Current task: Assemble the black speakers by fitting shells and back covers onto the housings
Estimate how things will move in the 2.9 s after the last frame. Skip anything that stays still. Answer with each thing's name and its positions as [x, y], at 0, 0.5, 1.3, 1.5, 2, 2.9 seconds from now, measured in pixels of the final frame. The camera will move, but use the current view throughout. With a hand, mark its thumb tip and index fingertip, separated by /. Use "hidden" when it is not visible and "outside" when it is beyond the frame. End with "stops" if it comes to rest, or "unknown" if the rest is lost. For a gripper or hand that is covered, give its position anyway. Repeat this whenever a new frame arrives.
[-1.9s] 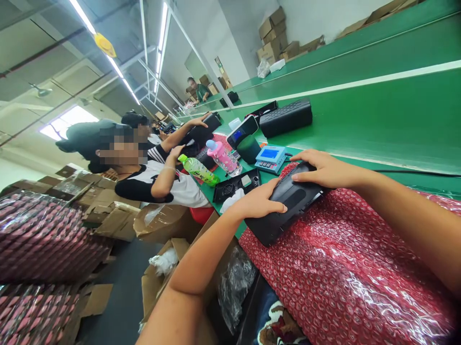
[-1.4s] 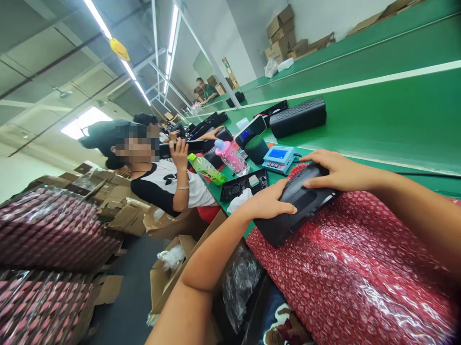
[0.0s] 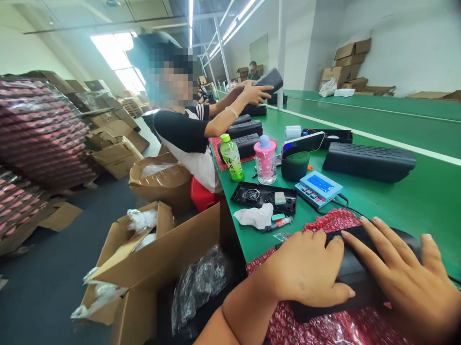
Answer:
black speaker: [354, 268] [339, 259] [332, 261] [339, 265] [327, 261] [333, 257]
left hand: [358, 293]/[340, 242] [347, 277]/[329, 237] [349, 288]/[338, 232] [348, 287]/[338, 232] [346, 283]/[333, 227] [348, 286]/[332, 227]
right hand: [385, 281]/[347, 236] [361, 272]/[332, 228] [358, 276]/[332, 223] unknown

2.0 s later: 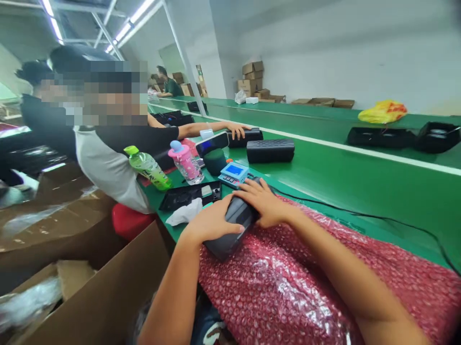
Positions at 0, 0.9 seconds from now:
right hand: [261, 222]/[236, 193] [257, 205]/[252, 181]

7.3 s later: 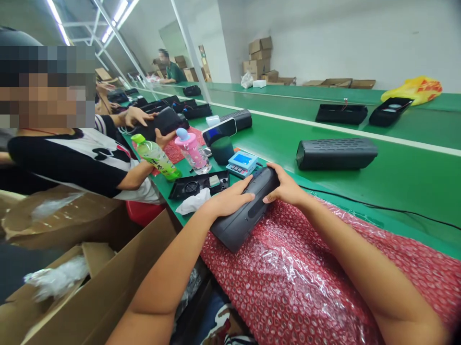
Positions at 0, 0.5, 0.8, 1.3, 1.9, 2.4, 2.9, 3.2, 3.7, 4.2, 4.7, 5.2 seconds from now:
small white paper slip: hidden hidden hidden hidden hidden hidden [175, 232] [175, 232] [202, 221] [200, 226] [206, 214] [198, 213]
left hand: [254, 194]/[251, 177] [254, 196]/[251, 177] [252, 193]/[251, 175] [251, 195]/[249, 176] [252, 197]/[253, 176] [253, 198]/[251, 176] [254, 198]/[252, 178] [246, 190]/[242, 176] [199, 224]/[199, 216] [197, 229]/[203, 225] [201, 216]/[203, 212] [253, 215]/[246, 183]
right hand: [265, 199]/[266, 164] [257, 209]/[267, 164] [255, 206]/[263, 166] [252, 213]/[262, 169] [252, 213]/[263, 170] [252, 214]/[263, 170] [254, 212]/[262, 171] [257, 214]/[244, 196] [257, 214]/[246, 196] [257, 215]/[247, 196] [258, 215]/[246, 196] [268, 216]/[245, 194]

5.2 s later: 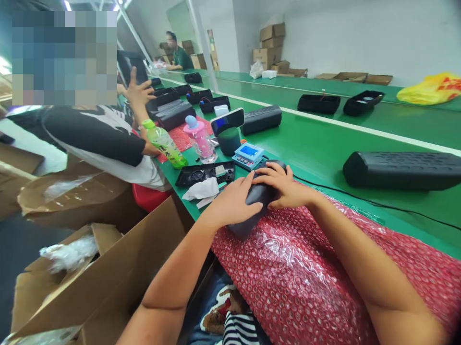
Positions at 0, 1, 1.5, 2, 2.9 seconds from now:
black speaker: [255, 200] [241, 201] [234, 204] [393, 131] [387, 115]
left hand: [258, 204]/[253, 173] [241, 218]/[229, 169] [239, 217]/[212, 168] [405, 160]/[355, 71] [413, 146]/[349, 78]
right hand: [272, 206]/[251, 184] [286, 156]/[263, 161] [253, 190]/[246, 166] outside/[454, 73] outside/[426, 78]

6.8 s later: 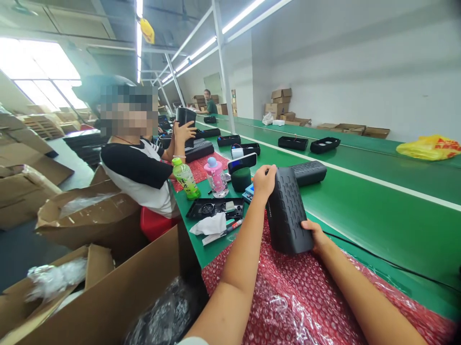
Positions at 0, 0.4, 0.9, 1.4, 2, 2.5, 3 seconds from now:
black speaker: [288, 211] [359, 187] [379, 199] [398, 211] [415, 222] [415, 222] hidden
left hand: [274, 165]/[276, 170] [277, 166]/[277, 164] [274, 166]/[276, 167] [262, 161]/[263, 159] [255, 174]/[260, 171] [306, 208]/[311, 208] [306, 210]/[309, 210]
right hand: [299, 226]/[289, 219] [351, 196]/[354, 195] unknown

